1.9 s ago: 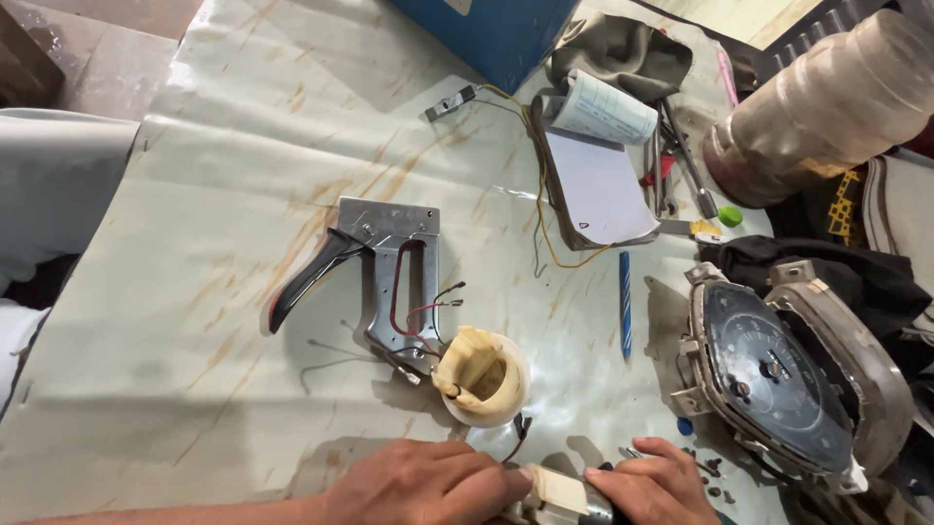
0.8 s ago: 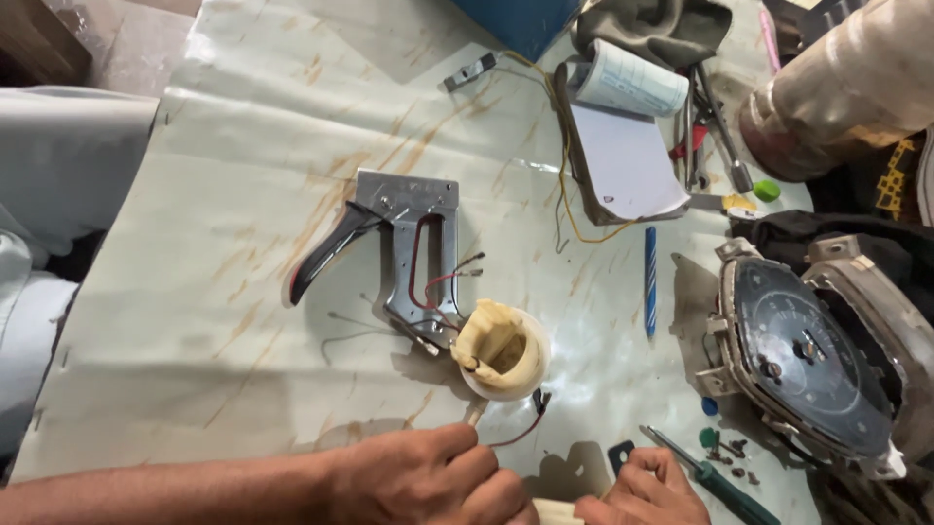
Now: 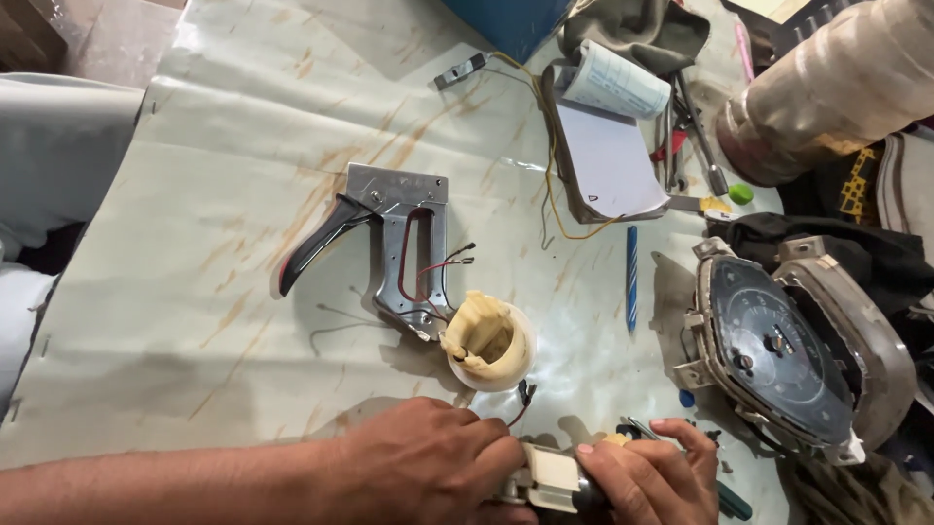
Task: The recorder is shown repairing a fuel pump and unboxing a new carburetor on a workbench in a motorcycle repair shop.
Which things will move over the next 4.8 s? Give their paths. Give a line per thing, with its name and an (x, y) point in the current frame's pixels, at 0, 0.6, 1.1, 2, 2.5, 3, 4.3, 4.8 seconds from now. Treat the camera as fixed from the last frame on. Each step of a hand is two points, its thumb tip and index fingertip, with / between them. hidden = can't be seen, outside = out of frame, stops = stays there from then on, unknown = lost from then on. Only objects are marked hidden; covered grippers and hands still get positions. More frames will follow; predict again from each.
metal cylindrical fuel pump motor: (587, 493) (579, 516) (582, 500) (600, 485) (612, 475) outside hidden hidden
white plastic pump sleeve: (552, 478) (547, 509) (549, 499) (550, 488) (576, 458) outside outside (559, 523)
small white plastic pump cap: hidden hidden hidden (519, 487) (543, 464) outside outside outside
left hand: (523, 520)/(489, 466) (490, 516)/(475, 489) (504, 515)/(475, 483) outside/(484, 482) outside/(497, 452) (461, 394)/(450, 385) unknown
right hand: (578, 480)/(586, 446) (573, 505)/(572, 472) (565, 509)/(571, 462) (544, 477)/(565, 445) (580, 483)/(593, 437) outside outside (555, 495)/(562, 480)

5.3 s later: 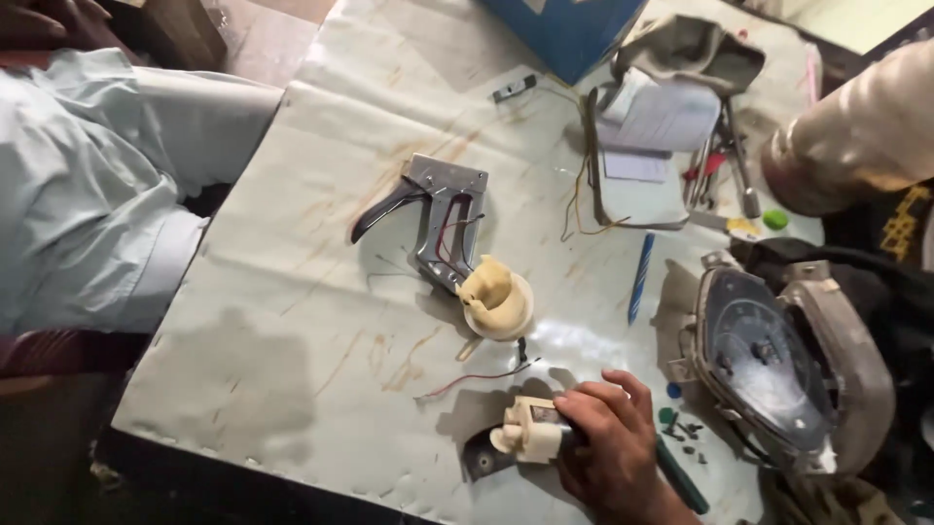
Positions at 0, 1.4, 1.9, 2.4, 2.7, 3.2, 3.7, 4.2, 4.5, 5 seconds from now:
metal cylindrical fuel pump motor: (571, 436) hidden hidden hidden hidden hidden outside (569, 524) (572, 506) (573, 485)
white plastic pump sleeve: (539, 432) (554, 479) (541, 492) (534, 479) (533, 489) (535, 481) (549, 514) (543, 511) (545, 486) (547, 476)
small white plastic pump cap: (509, 435) (527, 471) (520, 480) (517, 478) (515, 478) (515, 469) hidden hidden hidden hidden
right hand: (553, 447)/(562, 414) (538, 497)/(565, 442) (527, 505)/(546, 451) (545, 490)/(513, 466) (572, 494)/(517, 495) (572, 502)/(532, 511) outside outside/(544, 516) outside/(556, 494) (571, 454)/(591, 468)

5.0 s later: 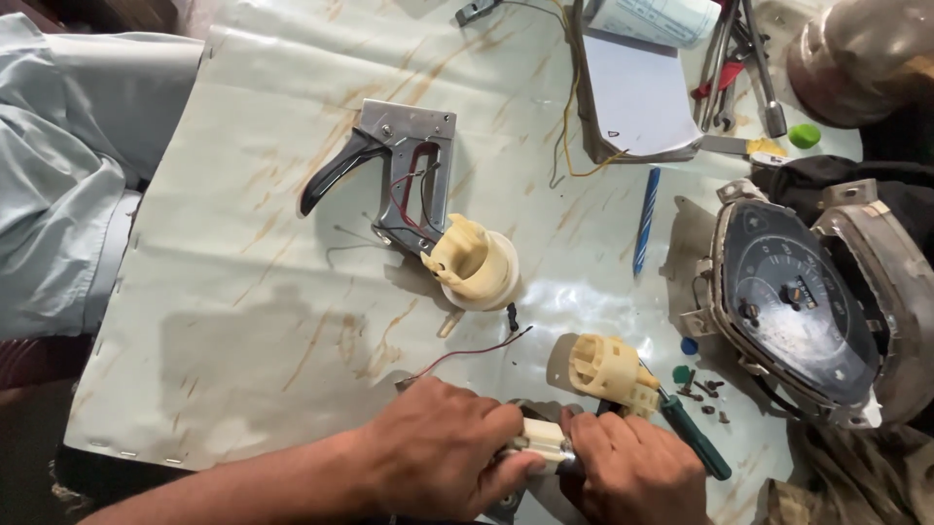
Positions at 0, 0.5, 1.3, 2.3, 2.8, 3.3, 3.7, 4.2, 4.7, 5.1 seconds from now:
metal cylindrical fuel pump motor: (569, 455) (579, 449) (581, 410) (627, 405) (649, 404) (648, 395) (644, 386) (613, 416) (580, 379) (554, 372)
white plastic pump sleeve: (540, 445) (549, 447) (533, 375) (541, 357) (541, 357) (551, 371) (522, 396) hidden hidden hidden
small white plastic pump cap: hidden hidden (500, 370) (514, 382) (434, 338) hidden hidden hidden hidden hidden
left hand: (533, 470)/(490, 449) (531, 481)/(497, 448) (509, 396)/(493, 373) (503, 376)/(518, 380) (460, 351)/(438, 323) (562, 416)/(527, 364) (506, 384)/(474, 390) (473, 381)/(475, 350) (441, 389)/(459, 356) (469, 380)/(482, 351)
right hand: (566, 420)/(589, 435) (575, 431)/(583, 419) (574, 386)/(593, 386) (574, 385)/(616, 382) (583, 389)/(622, 379) (589, 395)/(628, 382) (592, 393)/(624, 375) (561, 410)/(599, 374) (545, 399)/(589, 347) (573, 379)/(615, 348)

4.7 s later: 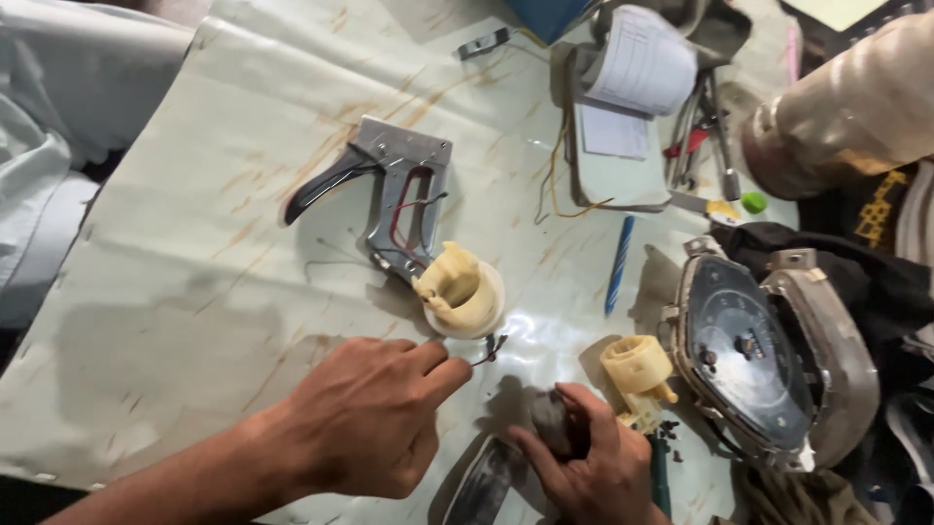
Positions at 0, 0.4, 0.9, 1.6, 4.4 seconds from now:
metal cylindrical fuel pump motor: (550, 420) (527, 412) (532, 421) stops
cream pump housing with float arm: (636, 366) (636, 366) (635, 370) outside (668, 447)
left hand: (415, 425)/(435, 391) (447, 419)/(464, 389) (467, 402)/(472, 384) outside/(519, 462) (468, 488)/(488, 474)
right hand: (514, 438)/(560, 388) (544, 420)/(587, 392) (605, 393)/(667, 337) outside/(606, 495) (631, 472)/(744, 419)

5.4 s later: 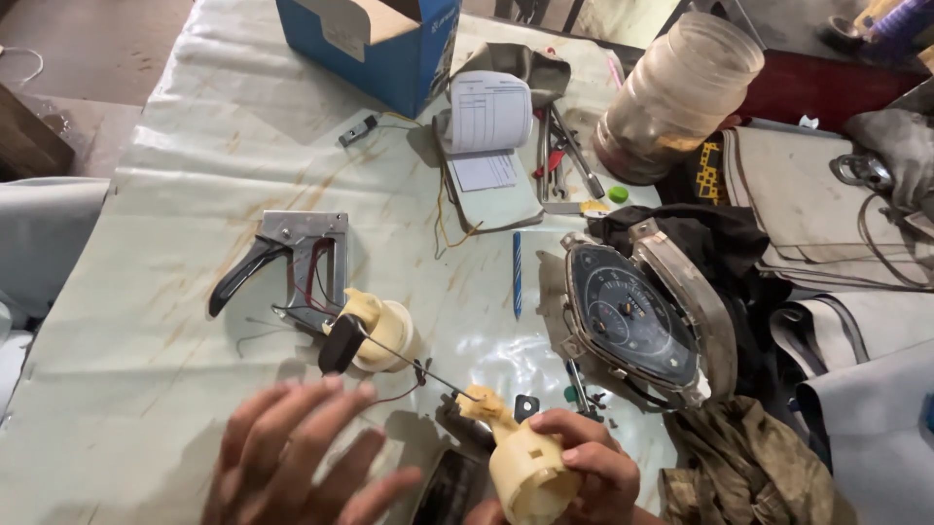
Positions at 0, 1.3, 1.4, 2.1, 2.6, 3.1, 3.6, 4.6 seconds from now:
metal cylindrical fuel pump motor: (464, 426) (464, 426) (464, 426) (465, 363) (496, 285) stops
cream pump housing with float arm: (531, 470) (519, 367) (521, 359) (546, 363) (546, 363) (546, 363) (549, 353) (511, 311)
cream flanged pump base with wires: (378, 330) (374, 333) (375, 321) (382, 316) (382, 316) (382, 316) (384, 317) (454, 287)
loose red wire: (395, 397) (395, 397) (395, 397) (395, 397) (436, 381) (456, 358) (466, 331) hidden
dark flat fuel strainer: (455, 489) (455, 489) (455, 489) (455, 489) (455, 489) (455, 489) (455, 489) (444, 522)
left hand: (404, 480)/(372, 433) (362, 363)/(329, 346) (359, 347)/(338, 333) (331, 426)/(320, 397) (377, 448)/(376, 432) (415, 484)/(411, 438) (371, 376)/(337, 310) (284, 498)/(290, 434)
right hand: (501, 500)/(563, 451) (487, 392)/(531, 332) (487, 389)/(539, 327) (463, 406)/(483, 358) (448, 455)/(451, 417) (448, 391)/(454, 387) (531, 370)/(565, 319) outside/(412, 524)

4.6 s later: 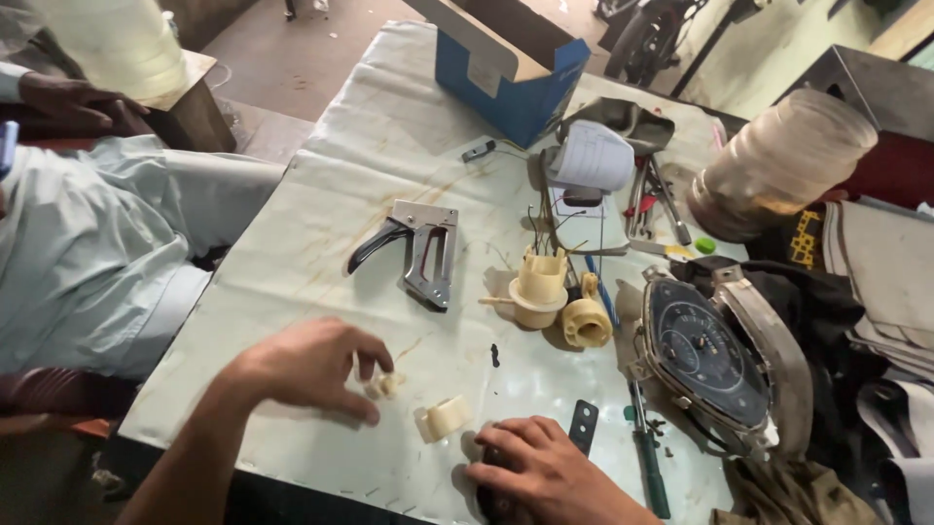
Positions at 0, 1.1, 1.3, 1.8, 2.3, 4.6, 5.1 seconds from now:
white plastic pump sleeve: (444, 419) (560, 406) (562, 348) (552, 314) stops
small white plastic pump cap: (388, 384) (493, 392) (497, 371) (505, 321) (497, 304) (498, 278) (498, 278)
dark flat fuel strainer: (493, 481) (597, 366) (604, 354) (597, 355) (571, 352) (569, 330) (569, 330)
left hand: (381, 406)/(390, 362) (507, 407)/(507, 376) (517, 357)/(520, 316) (502, 344)/(500, 319) (504, 352)/(503, 329) unknown
right hand: (498, 509)/(473, 463) (564, 432)/(565, 379) (565, 379)/(580, 340) (541, 402)/(548, 389) (554, 377)/(595, 324) outside unknown

